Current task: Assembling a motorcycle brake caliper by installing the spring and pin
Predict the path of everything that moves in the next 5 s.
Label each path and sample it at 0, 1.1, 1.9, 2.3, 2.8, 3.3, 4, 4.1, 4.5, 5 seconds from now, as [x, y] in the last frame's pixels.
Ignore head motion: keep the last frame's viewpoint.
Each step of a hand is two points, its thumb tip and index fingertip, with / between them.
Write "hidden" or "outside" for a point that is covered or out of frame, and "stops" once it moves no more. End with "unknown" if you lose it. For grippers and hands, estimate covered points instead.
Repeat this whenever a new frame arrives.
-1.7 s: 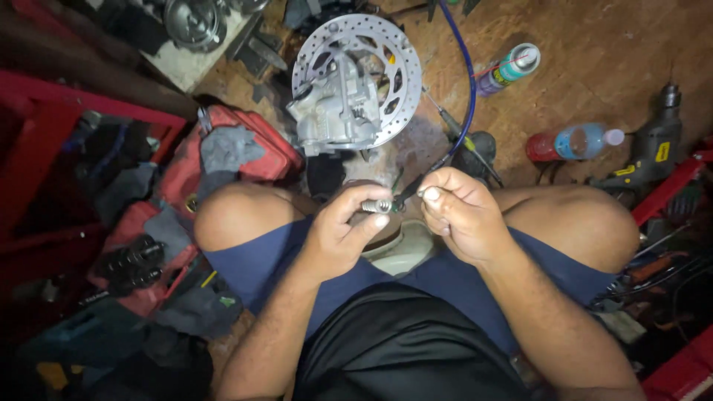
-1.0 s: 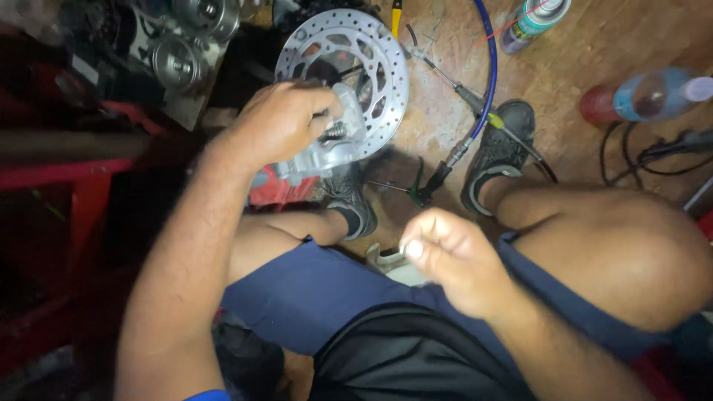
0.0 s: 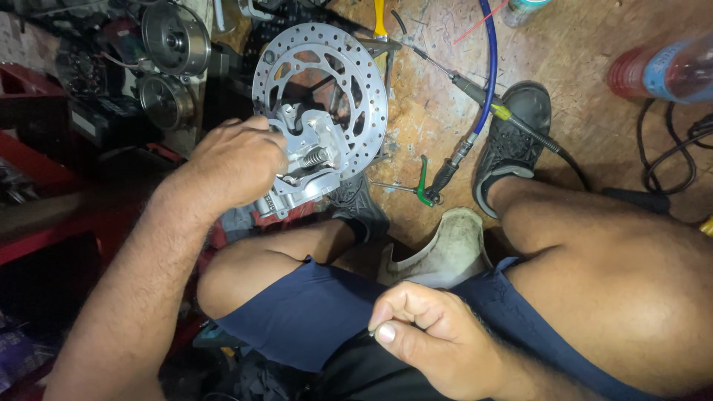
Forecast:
silver cast metal housing with spring: [306, 165] [302, 165] [280, 183] stops
small round metal spring retainer: hidden hidden [381, 272] [369, 265] [352, 279] [345, 290] [345, 291] [354, 287] [347, 296] [351, 299]
left hand: [255, 175]/[267, 169] [283, 166]/[278, 170] [341, 236]/[370, 229] [342, 237]/[367, 224] [318, 243]/[352, 234] [317, 249]/[358, 229] [313, 251]/[357, 229] [313, 250]/[354, 228] [313, 250]/[348, 225] [322, 250]/[363, 228]
right hand: [382, 329]/[379, 331] [386, 284]/[378, 286] [372, 249]/[371, 246] [335, 302]/[337, 297] [329, 326]/[332, 319] [340, 300]/[350, 295] [341, 296]/[346, 289] [340, 299]/[340, 286] [344, 304]/[345, 293] [336, 304]/[330, 294]

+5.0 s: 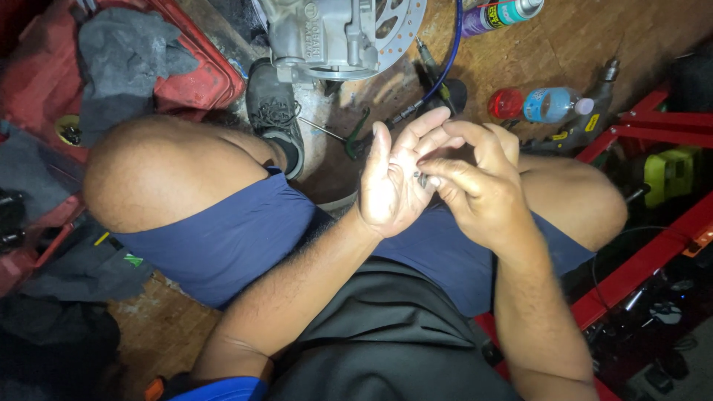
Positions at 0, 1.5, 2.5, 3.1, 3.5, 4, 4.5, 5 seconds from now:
small round metal spring retainer: [422, 179] [414, 195] [412, 192] stops
left hand: [373, 129]/[442, 112] [367, 129]/[447, 111] [363, 124]/[448, 111] [356, 130]/[444, 108] [354, 132]/[441, 109] [360, 134]/[448, 112] [373, 136]/[455, 117] [377, 136]/[461, 123]
right hand: [431, 174]/[418, 165] [425, 182]/[424, 171] [444, 193]/[439, 182] [415, 195]/[418, 188] [411, 195]/[417, 186] [412, 195]/[417, 190] [413, 194]/[413, 185] [419, 192]/[418, 187]

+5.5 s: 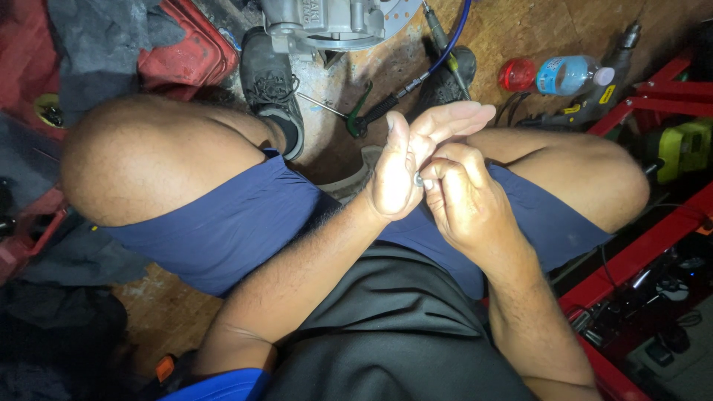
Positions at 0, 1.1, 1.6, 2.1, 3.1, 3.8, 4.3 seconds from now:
small round metal spring retainer: [419, 178] [419, 178] [419, 181] [438, 165] [472, 136] [446, 117] [610, 30]
left hand: [389, 113]/[474, 103] [376, 112]/[474, 103] [396, 118]/[480, 111] [397, 113]/[478, 117] [461, 153]/[459, 127] [165, 256]/[183, 256] [301, 38]/outside
right hand: [429, 176]/[426, 172] [435, 185]/[442, 165] [423, 177]/[434, 184] [420, 175]/[437, 188] [473, 132]/[484, 131] [451, 122]/[452, 107] [617, 37]/[625, 26]

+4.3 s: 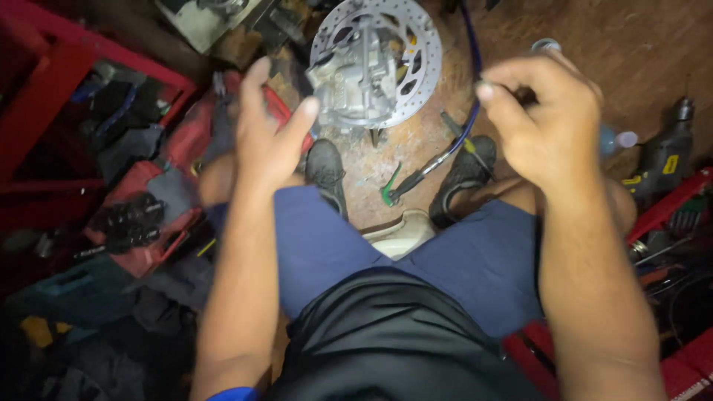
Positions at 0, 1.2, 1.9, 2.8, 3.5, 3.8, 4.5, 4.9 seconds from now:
silver cast metal housing with spring: [354, 84] [352, 72] [364, 51] [345, 60] [325, 42] stops
grey rag: [238, 121] [238, 121] [238, 121] [238, 121] [237, 122] [150, 91] [307, 85] [289, 74]
small round metal spring retainer: [480, 81] [383, 74] [367, 78] hidden [391, 60] [388, 40] hidden hidden
left hand: [309, 104]/[263, 63] [328, 77]/[318, 76] [333, 71]/[327, 71] [324, 71]/[319, 87] [222, 150]/[217, 140] [115, 95]/[123, 88] [269, 90]/[243, 78] [267, 82]/[252, 76]
right hand: [486, 84]/[488, 77] [384, 73]/[385, 71] [367, 79]/[366, 75] [377, 87]/[377, 78] [393, 57]/[398, 50] [391, 41]/[398, 33] [372, 87]/[373, 80] [340, 100]/[337, 88]

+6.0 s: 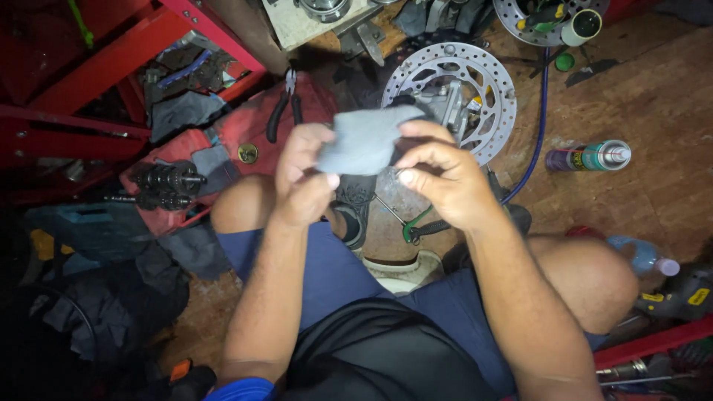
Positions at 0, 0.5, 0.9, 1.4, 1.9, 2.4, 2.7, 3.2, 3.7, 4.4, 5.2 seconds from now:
silver cast metal housing with spring: [443, 111] [443, 111] [443, 111] [443, 111] [443, 111] [425, 135] [426, 126] [436, 123] [461, 110] [467, 102] [467, 113]
grey rag: [362, 140] [389, 141] [389, 144] [377, 168] [384, 168] [373, 128] hidden hidden hidden hidden hidden
small round metal spring retainer: hidden hidden [415, 170] [396, 183] [398, 177] [461, 144] [457, 140] [452, 138] [452, 135] [422, 132] hidden
left hand: [335, 179]/[326, 136] [379, 171]/[369, 153] [354, 154]/[333, 151] [361, 148]/[355, 136] [374, 150]/[375, 143] [380, 128]/[371, 121] [374, 122]/[383, 129] [385, 130]/[388, 128] [417, 125]/[400, 129] [412, 132]/[405, 128] [428, 151]/[423, 137]
right hand: [401, 175]/[400, 169] [408, 176]/[409, 168] [418, 175]/[419, 162] [395, 187]/[396, 178] [394, 179]/[397, 168] [461, 147]/[465, 141] [454, 142]/[458, 136] [452, 137]/[455, 134] [454, 132]/[455, 131] [424, 129]/[423, 128] [432, 142]/[439, 146]

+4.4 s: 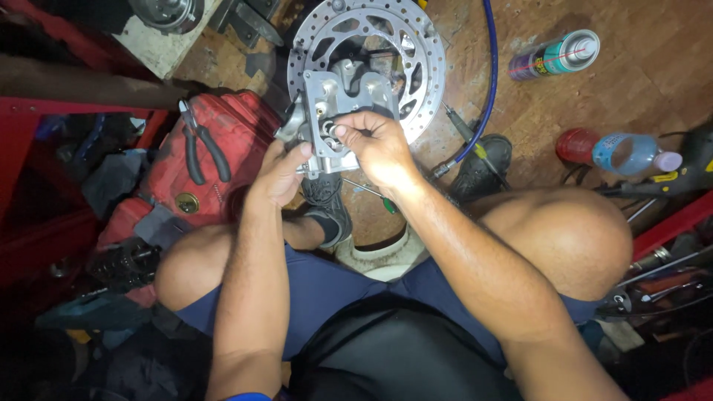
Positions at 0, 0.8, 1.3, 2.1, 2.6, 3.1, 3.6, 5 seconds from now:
silver cast metal housing with spring: [340, 115] [344, 128] [445, 227] [467, 139] [461, 135] [462, 131] [450, 145] [478, 171]
left hand: [318, 141]/[313, 133] [344, 156]/[338, 136] [391, 201]/[410, 161] [422, 149]/[431, 160] [427, 145]/[426, 152] [427, 155]/[418, 153] [406, 198]/[402, 192] [441, 171]/[419, 160]
right hand: [333, 128]/[333, 125] [349, 139]/[359, 138] [441, 206]/[455, 192] [470, 164]/[479, 150] [454, 173]/[462, 162] [460, 165]/[467, 157] [454, 144]/[435, 123] [631, 244]/[673, 220]

